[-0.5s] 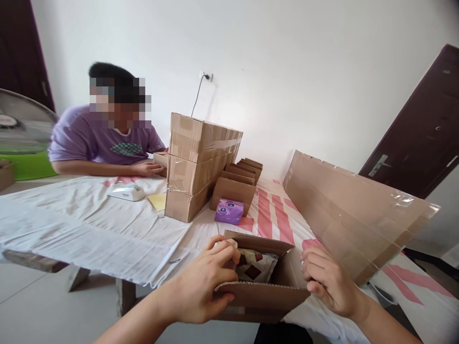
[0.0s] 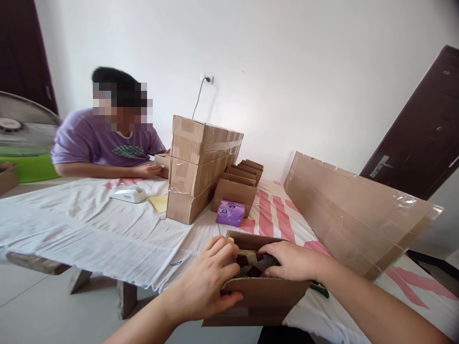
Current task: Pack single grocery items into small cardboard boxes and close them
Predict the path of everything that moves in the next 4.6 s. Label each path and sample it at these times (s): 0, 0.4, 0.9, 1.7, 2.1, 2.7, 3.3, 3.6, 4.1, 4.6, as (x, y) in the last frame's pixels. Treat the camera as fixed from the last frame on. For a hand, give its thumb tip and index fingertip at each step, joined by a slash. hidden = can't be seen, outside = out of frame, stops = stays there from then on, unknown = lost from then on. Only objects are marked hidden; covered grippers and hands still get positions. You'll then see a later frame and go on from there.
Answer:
small open cardboard box: (260, 287) (251, 286) (249, 255) (224, 219) (232, 213) stops
white snack packet with brown squares: (252, 264) (253, 270) (259, 221) (260, 227) (240, 220) (227, 215) (226, 230) (224, 229) (224, 240) (220, 240)
left hand: (239, 294)/(234, 282) (238, 288)/(239, 278) (227, 251)/(227, 249) (219, 226)/(222, 218) (229, 228)/(223, 218) (214, 223)/(207, 215) (220, 241)/(217, 229) (216, 238)/(208, 225) (212, 234)/(210, 229) (220, 256)/(217, 259)
right hand: (267, 271)/(259, 259) (269, 278)/(266, 279) (281, 214)/(285, 224) (283, 224)/(284, 233) (263, 218)/(264, 213) (243, 250)/(250, 237) (243, 251)/(247, 237) (237, 256)/(245, 238) unknown

